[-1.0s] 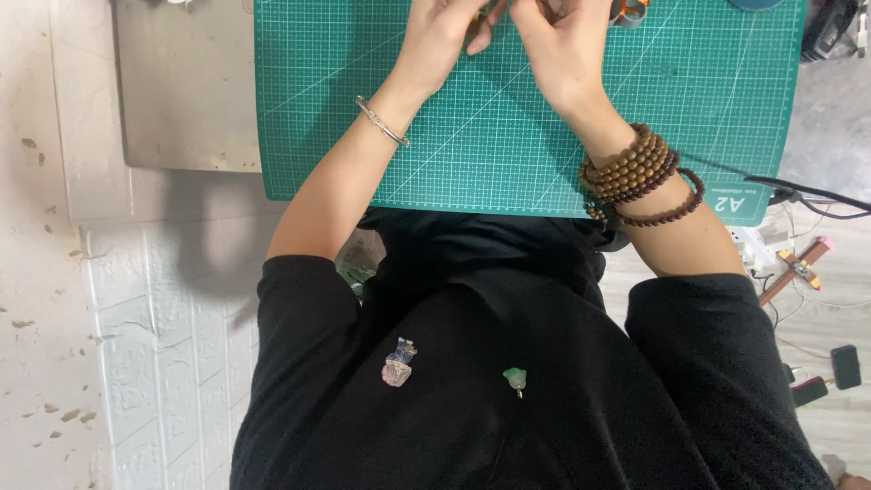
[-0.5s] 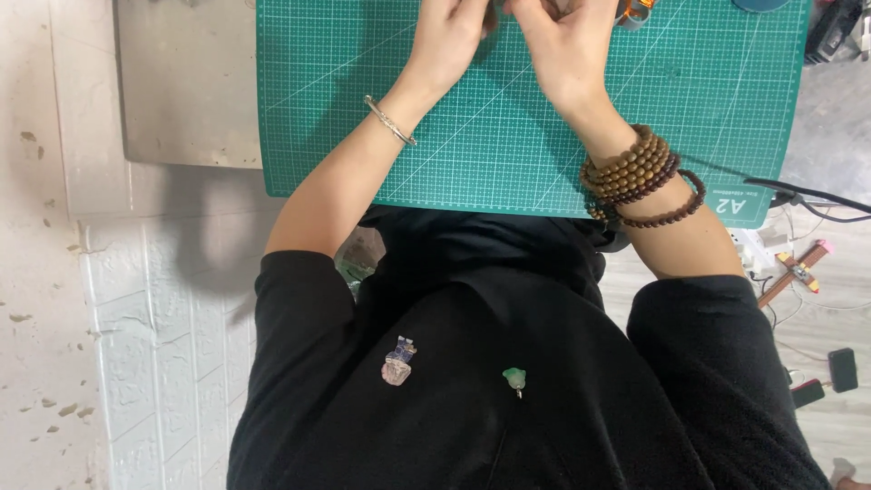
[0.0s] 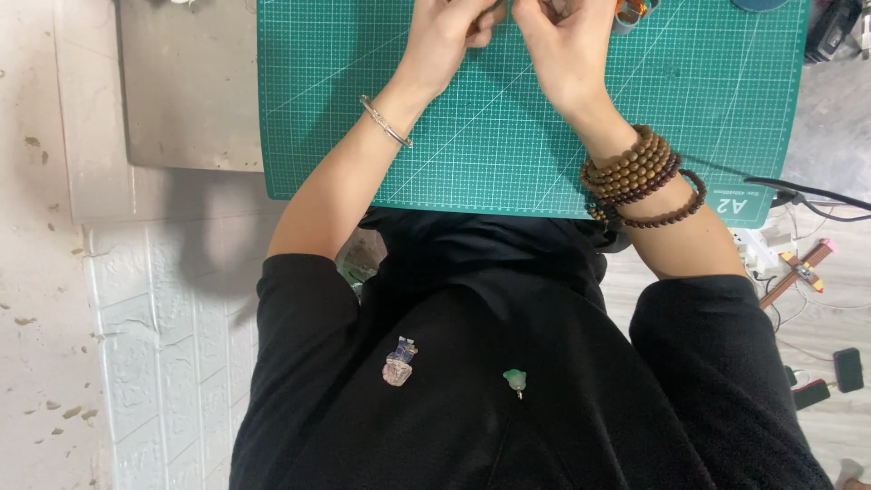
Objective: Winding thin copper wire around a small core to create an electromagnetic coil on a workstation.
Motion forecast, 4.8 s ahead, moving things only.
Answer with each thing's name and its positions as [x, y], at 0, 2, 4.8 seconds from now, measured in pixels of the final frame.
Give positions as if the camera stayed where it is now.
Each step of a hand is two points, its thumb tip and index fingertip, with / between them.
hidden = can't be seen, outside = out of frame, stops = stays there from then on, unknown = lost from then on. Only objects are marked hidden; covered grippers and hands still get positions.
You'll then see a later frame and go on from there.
copper-wound cylindrical core with reddish tip: [487, 5] [481, 9] outside
left hand: outside/[475, 12] outside/[487, 13] outside
right hand: outside/[547, 18] outside/[517, 4] unknown

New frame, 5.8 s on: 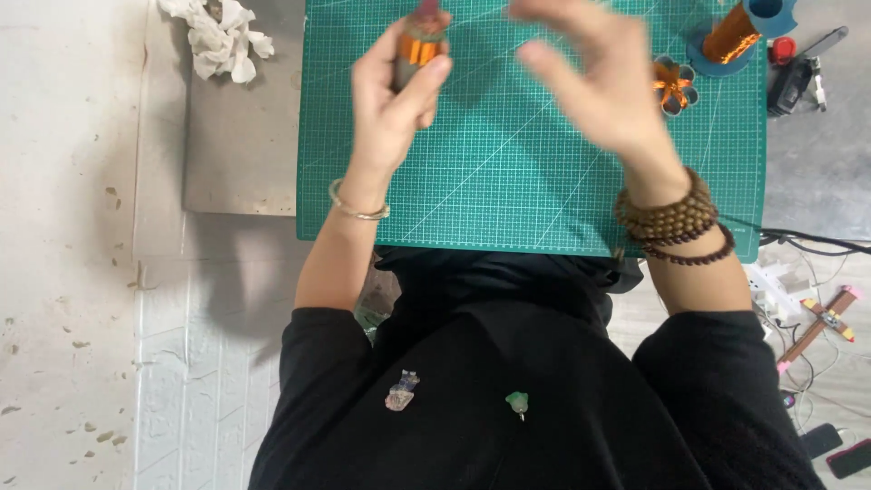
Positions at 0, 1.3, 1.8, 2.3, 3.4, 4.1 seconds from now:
copper-wound cylindrical core with reddish tip: [421, 46] [468, 52] [466, 56] [470, 57] [464, 85] [461, 91]
left hand: [444, 60]/[449, 22] [454, 50]/[493, 22] [458, 50]/[482, 10] [456, 48]/[485, 24] [460, 61]/[466, 77] [462, 73]/[459, 99]
right hand: [499, 61]/[489, 17] [488, 60]/[495, 74] [484, 57]/[489, 71] [487, 57]/[496, 74] [486, 65]/[504, 93] [485, 70]/[493, 95]

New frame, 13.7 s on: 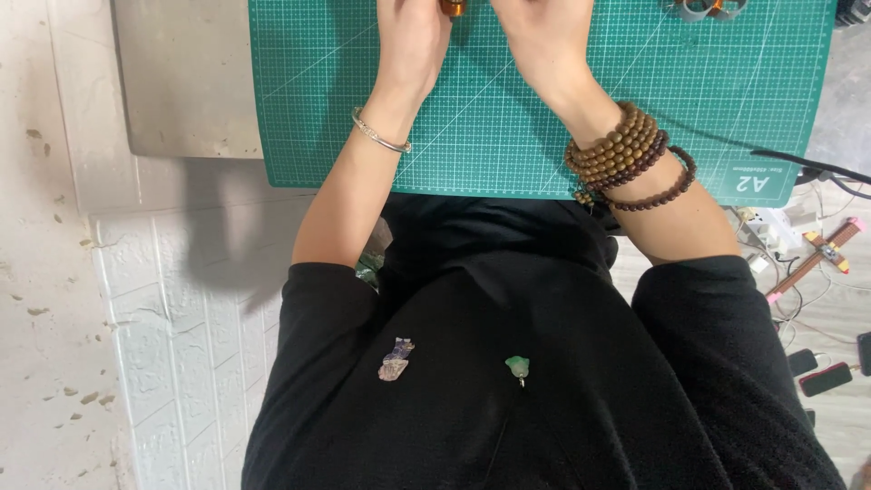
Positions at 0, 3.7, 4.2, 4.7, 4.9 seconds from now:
copper-wound cylindrical core with reddish tip: hidden [444, 9] [449, 3] outside outside

